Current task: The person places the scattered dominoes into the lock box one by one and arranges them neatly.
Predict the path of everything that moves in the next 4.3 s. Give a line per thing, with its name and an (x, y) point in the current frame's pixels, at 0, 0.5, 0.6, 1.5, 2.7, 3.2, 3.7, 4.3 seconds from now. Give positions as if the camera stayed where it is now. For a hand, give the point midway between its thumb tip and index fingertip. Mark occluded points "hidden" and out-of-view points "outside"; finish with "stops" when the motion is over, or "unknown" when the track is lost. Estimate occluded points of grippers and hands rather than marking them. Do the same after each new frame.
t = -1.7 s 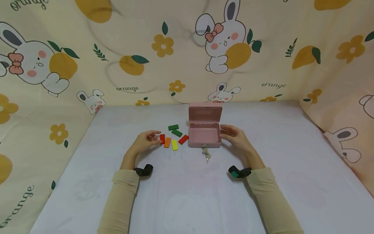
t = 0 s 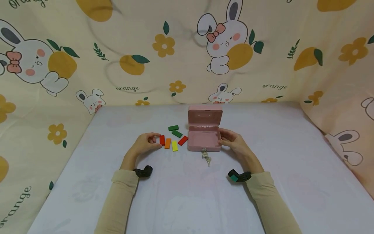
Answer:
red domino: (162, 140) (166, 138) (167, 138) (182, 137) (197, 136) (202, 136) (207, 136) (212, 137)
left hand: (165, 141) (168, 139) (169, 138) (184, 138) (199, 137) (204, 136) (209, 137) (215, 138)

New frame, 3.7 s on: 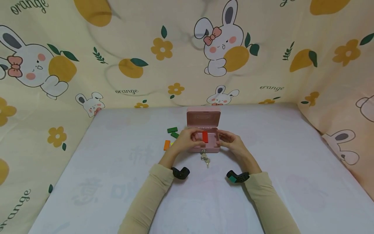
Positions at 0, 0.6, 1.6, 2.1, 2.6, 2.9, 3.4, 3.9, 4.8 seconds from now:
red domino: (205, 137) (210, 138) (213, 138) stops
left hand: (208, 138) (213, 139) (216, 139) (217, 139) (217, 139) (217, 139) (217, 136) (211, 138) (197, 145)

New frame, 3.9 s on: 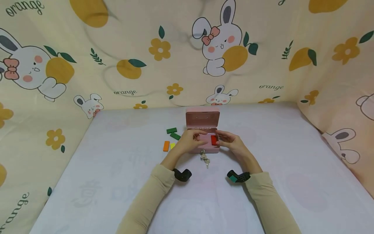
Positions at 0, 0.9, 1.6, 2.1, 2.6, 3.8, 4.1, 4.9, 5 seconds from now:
orange domino: (167, 146) (167, 146) (167, 146) (167, 146) (166, 146) (166, 146) (167, 144) (173, 139) (175, 138)
left hand: (210, 139) (196, 145) (181, 144) (173, 145) (169, 146) (169, 147) (170, 145) (176, 140) (177, 140)

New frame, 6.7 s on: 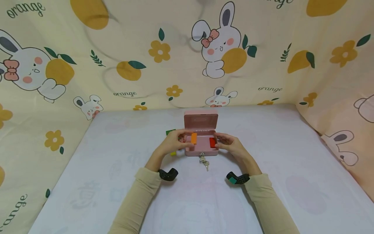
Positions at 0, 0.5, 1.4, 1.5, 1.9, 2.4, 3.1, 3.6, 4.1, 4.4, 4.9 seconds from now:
orange domino: (194, 138) (198, 139) (205, 141) (206, 141) (207, 139) (208, 140) stops
left hand: (197, 139) (201, 140) (209, 142) stops

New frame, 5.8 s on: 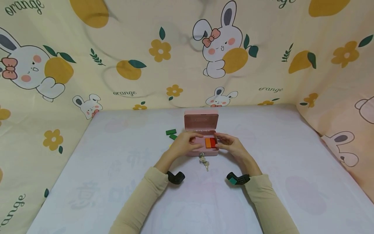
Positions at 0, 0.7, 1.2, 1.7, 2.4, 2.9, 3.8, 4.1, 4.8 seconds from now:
left hand: (206, 142) (197, 144) (191, 145) (184, 147) (178, 149) stops

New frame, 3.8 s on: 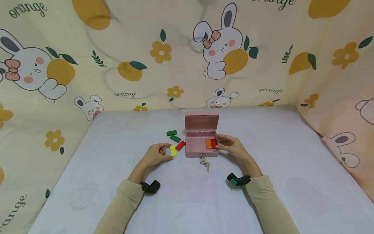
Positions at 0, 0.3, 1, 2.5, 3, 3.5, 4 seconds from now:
yellow domino: (173, 151) (173, 151) (173, 150) (179, 145) (185, 143) (189, 142) (194, 142)
left hand: (176, 152) (176, 152) (176, 151) (182, 146) (187, 144) (192, 143) (197, 143)

